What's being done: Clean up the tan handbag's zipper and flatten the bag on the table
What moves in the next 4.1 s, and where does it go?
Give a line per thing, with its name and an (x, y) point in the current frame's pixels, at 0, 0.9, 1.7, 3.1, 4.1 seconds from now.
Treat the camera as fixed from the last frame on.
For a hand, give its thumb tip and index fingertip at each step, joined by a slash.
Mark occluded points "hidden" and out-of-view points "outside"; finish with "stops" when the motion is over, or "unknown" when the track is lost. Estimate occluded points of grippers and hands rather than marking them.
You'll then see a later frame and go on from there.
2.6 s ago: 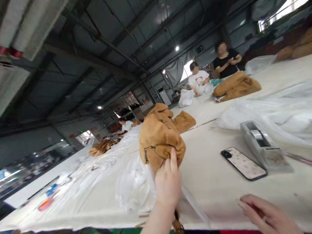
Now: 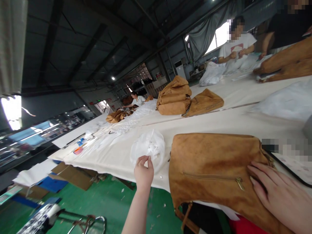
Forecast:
small white paper wrap: hidden (238, 220) (224, 184) (227, 183) (230, 185)
left hand: (150, 157)/(151, 157) (232, 223)/(231, 217) (225, 183)/(223, 187) (230, 184)/(229, 184) (229, 184)/(231, 186)
right hand: (252, 181)/(247, 168) (245, 223)/(248, 233) (248, 186)/(239, 183) (244, 197)/(235, 193) (238, 181)/(240, 191)

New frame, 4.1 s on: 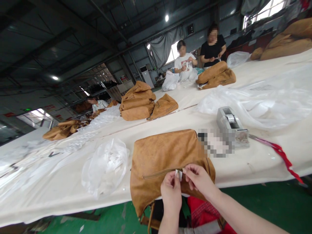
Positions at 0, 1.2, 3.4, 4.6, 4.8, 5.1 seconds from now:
piece of clear tape: hidden hidden (243, 137) (182, 178) stops
right hand: (182, 168)/(185, 175) (178, 170)/(182, 182) (242, 137)/(243, 142) (182, 179)/(184, 185) (180, 179)/(183, 186) (180, 177)/(182, 186)

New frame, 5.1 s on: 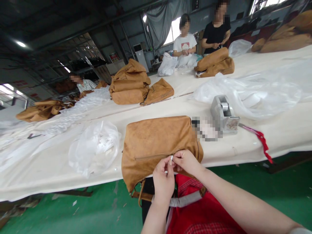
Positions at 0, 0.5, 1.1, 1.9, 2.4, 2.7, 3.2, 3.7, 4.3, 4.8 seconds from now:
tan handbag with front zipper: (160, 146) (160, 146) (160, 146) (165, 143) (165, 141) (164, 142) (163, 141) (165, 140) (166, 139) (163, 144)
small white paper wrap: (172, 159) (172, 159) (171, 158) (175, 153) (175, 150) (174, 148) (174, 148) hidden hidden hidden
left hand: (170, 162)/(173, 159) (172, 164)/(171, 159) (170, 164)/(172, 157) (172, 151)/(169, 151) (171, 147)/(172, 149) (170, 148)/(171, 149) (174, 150)/(172, 149) (172, 146)/(172, 144) (152, 151)/(146, 139) (152, 153)/(144, 140)
right hand: (171, 159)/(172, 166) (174, 158)/(178, 163) (173, 158)/(175, 165) (180, 154)/(180, 157) (180, 153)/(178, 155) (179, 149)/(179, 151) (179, 147)/(180, 149) (180, 151)/(180, 148) (176, 152)/(173, 150) (175, 149)/(171, 151)

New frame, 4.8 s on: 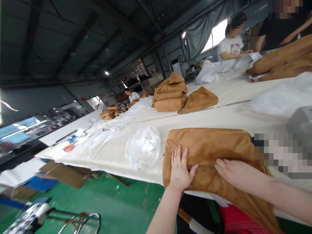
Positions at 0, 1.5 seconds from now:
tan handbag with front zipper: (214, 160) (217, 168)
left hand: (195, 167)/(187, 149) (183, 192)/(188, 198)

